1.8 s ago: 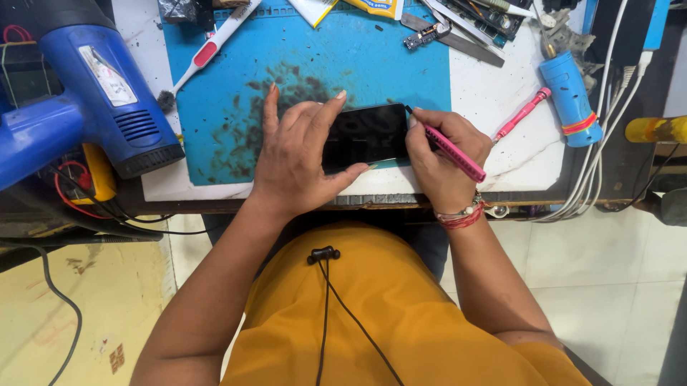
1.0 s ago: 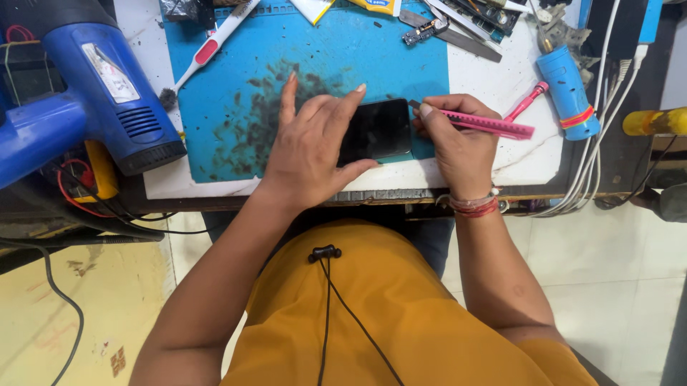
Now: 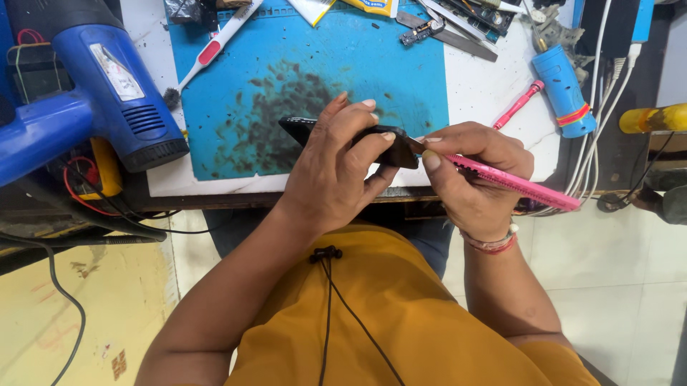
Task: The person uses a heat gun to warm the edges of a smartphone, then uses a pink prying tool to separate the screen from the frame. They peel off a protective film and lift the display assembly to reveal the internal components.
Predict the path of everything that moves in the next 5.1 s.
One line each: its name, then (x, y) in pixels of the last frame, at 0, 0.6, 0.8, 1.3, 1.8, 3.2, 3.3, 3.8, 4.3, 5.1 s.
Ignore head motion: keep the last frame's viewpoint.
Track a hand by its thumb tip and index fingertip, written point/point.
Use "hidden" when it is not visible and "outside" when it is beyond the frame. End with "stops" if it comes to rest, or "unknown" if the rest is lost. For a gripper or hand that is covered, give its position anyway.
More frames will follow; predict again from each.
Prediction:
black smartphone: (350, 142) (348, 146) (347, 147) (341, 153) (341, 158) (333, 156) (334, 156) (342, 161) stops
pink prying knife: (500, 177) (490, 190) (480, 206) (458, 230) (454, 234) (446, 230) (447, 231) (455, 238) stops
left hand: (400, 163)/(388, 137) (390, 173)/(372, 146) (390, 180)/(361, 149) (396, 182)/(351, 156) (394, 188)/(349, 162) (392, 182)/(346, 156) (392, 182)/(345, 157) (395, 184)/(351, 167) (392, 180)/(366, 179) (385, 186)/(370, 177)
right hand: (430, 154)/(433, 144) (417, 166)/(422, 156) (413, 173)/(421, 166) (398, 189)/(411, 184) (394, 197)/(407, 193) (395, 186)/(407, 187) (397, 187)/(410, 187) (407, 192)/(421, 193) (404, 194)/(418, 194) (403, 196)/(411, 193)

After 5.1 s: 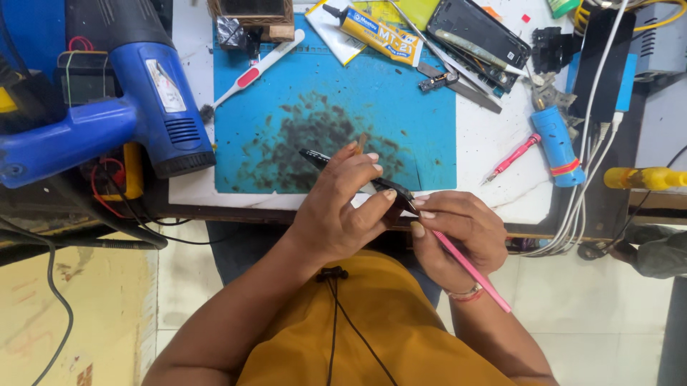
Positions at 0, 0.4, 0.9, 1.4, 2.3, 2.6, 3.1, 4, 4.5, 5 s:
black smartphone: (360, 179) (359, 175) (357, 177) (360, 181) (358, 184) (359, 186) (358, 186) (362, 180) (370, 180) (373, 167)
pink prying knife: (462, 259) (464, 258) (465, 254) (441, 242) (431, 258) (434, 260) (433, 258) (439, 251) (541, 247) (477, 255)
left hand: (396, 206)/(390, 196) (397, 204)/(390, 192) (398, 208)/(386, 192) (400, 213)/(383, 197) (402, 216)/(385, 202) (401, 216)/(380, 199) (403, 213)/(377, 193) (403, 217)/(384, 197) (413, 208)/(378, 174) (414, 192)/(367, 145)
right hand: (416, 217)/(426, 215) (418, 215)/(427, 211) (418, 219)/(425, 214) (432, 208)/(433, 194) (419, 228)/(416, 199) (422, 224)/(419, 202) (420, 225)/(420, 202) (425, 213)/(423, 195) (476, 203)/(472, 187) (422, 210)/(444, 199)

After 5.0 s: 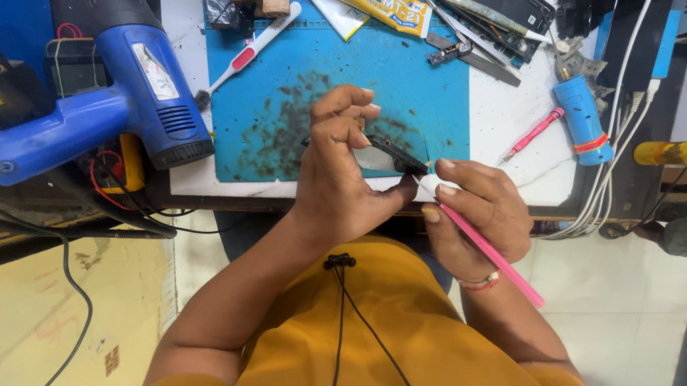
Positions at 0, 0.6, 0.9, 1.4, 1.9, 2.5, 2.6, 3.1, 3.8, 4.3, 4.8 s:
black smartphone: (370, 153) (365, 148) (361, 145) (357, 141) (363, 140) (363, 142) (363, 141) (360, 143) (363, 147) stops
pink prying knife: (483, 246) (451, 229) (454, 226) (452, 224) (470, 221) (469, 218) (471, 217) (448, 224) (488, 199) (491, 202) (489, 183)
left hand: (416, 178)/(362, 129) (416, 165)/(361, 119) (408, 162)/(362, 129) (412, 159)/(368, 123) (415, 152)/(368, 123) (419, 153)/(367, 125) (418, 153)/(368, 125) (415, 152)/(368, 126) (420, 155)/(369, 129) (416, 164)/(365, 140) (412, 167)/(371, 119)
right hand: (424, 198)/(447, 186) (387, 175)/(406, 165) (388, 170)/(406, 154) (402, 155)/(410, 151) (419, 160)/(430, 158) (411, 160)/(424, 153) (411, 160)/(423, 153) (408, 155)/(416, 156) (419, 156)/(428, 144) (412, 171)/(424, 152) (408, 160)/(427, 136)

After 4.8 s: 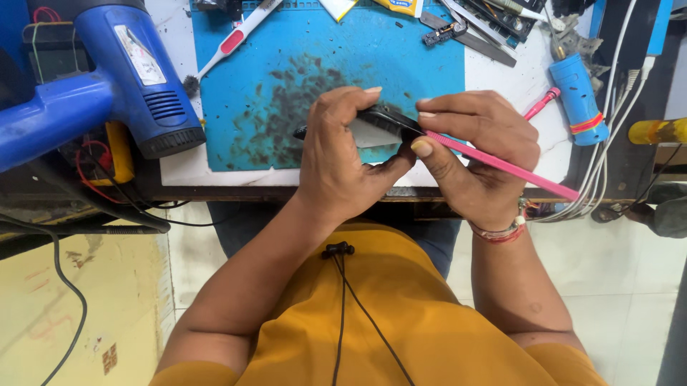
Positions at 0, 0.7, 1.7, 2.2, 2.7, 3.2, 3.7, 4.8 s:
black smartphone: (363, 129) (363, 136) (360, 138) (360, 137) (357, 143) (362, 140) (380, 129) (355, 114)
pink prying knife: (494, 162) (492, 176) (508, 182) (502, 186) (505, 184) (515, 181) (487, 79) outside
left hand: (411, 149)/(368, 98) (414, 151)/(381, 109) (422, 163)/(396, 117) (426, 166)/(397, 120) (424, 168)/(401, 125) (433, 168)/(409, 123) (418, 152)/(402, 84) (393, 133)/(320, 47)
right hand: (408, 141)/(427, 114) (417, 146)/(419, 132) (414, 157)/(423, 138) (410, 152)/(424, 137) (404, 167)/(419, 142) (416, 168)/(424, 145) (413, 110)/(419, 99) (411, 163)/(417, 149)

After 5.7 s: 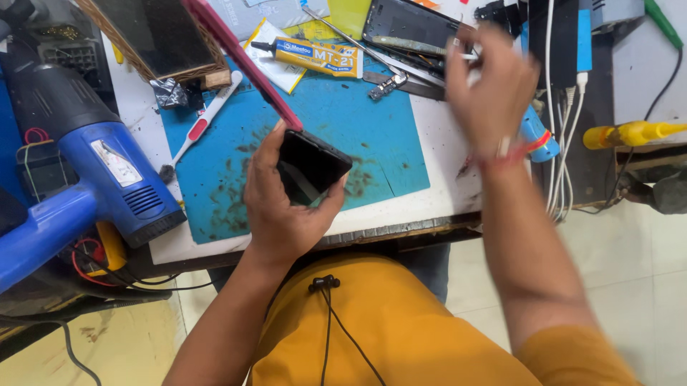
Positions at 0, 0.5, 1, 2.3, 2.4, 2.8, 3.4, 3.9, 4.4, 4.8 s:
black smartphone: (310, 167) (321, 164) stops
pink prying knife: (245, 64) (273, 64) (263, 70) (268, 81) (267, 80) (264, 82) (259, 78) (265, 80) stops
clear plastic film with red tab: hidden hidden hidden (407, 158) hidden hidden hidden (392, 160) (460, 110) (443, 144)
left hand: (341, 177)/(280, 124) (347, 176)/(291, 122) (345, 182)/(289, 134) (345, 180)/(294, 140) (345, 179)/(294, 139) (344, 181)/(294, 141) (345, 180)/(292, 139) stops

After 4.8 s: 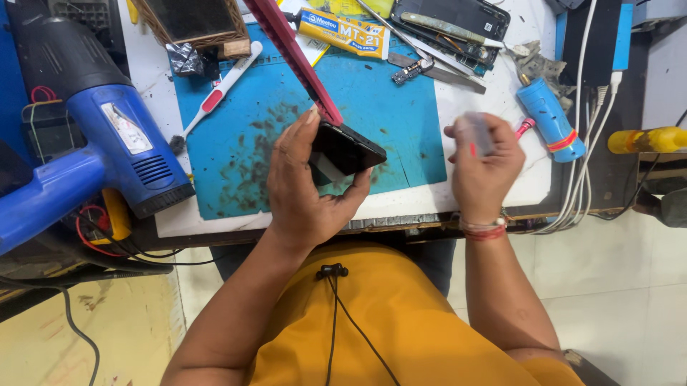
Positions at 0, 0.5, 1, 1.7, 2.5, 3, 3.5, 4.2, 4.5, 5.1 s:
black smartphone: (343, 153) (347, 160) (350, 160) (357, 160) (343, 157) (349, 164) (347, 169) (353, 169) (344, 166) (345, 164)
pink prying knife: (293, 56) (308, 69) (315, 76) (336, 80) (424, 64) (409, 53) (305, 24) (272, 52) stops
clear plastic film with red tab: (473, 135) (424, 267) (359, 227) (333, 238) (419, 145) (465, 68) (444, 94) (483, 118) (477, 134) (481, 115)
left hand: (365, 164)/(313, 119) (366, 173)/(324, 129) (368, 176)/(328, 134) (372, 170)/(335, 136) (368, 172)/(357, 116) (379, 104)/(386, 72) (317, 31)/(300, 6) (377, 191)/(368, 129) (371, 187)/(374, 129) (371, 185)/(381, 128)
right hand: (455, 124)/(462, 119) (382, 169)/(392, 163) (375, 168)/(388, 162) (377, 163)/(388, 153) (392, 144)/(398, 142) (395, 132)/(397, 131) (393, 138)/(395, 136) (399, 146)/(396, 137) (402, 145)/(400, 139) (411, 146)/(409, 141)

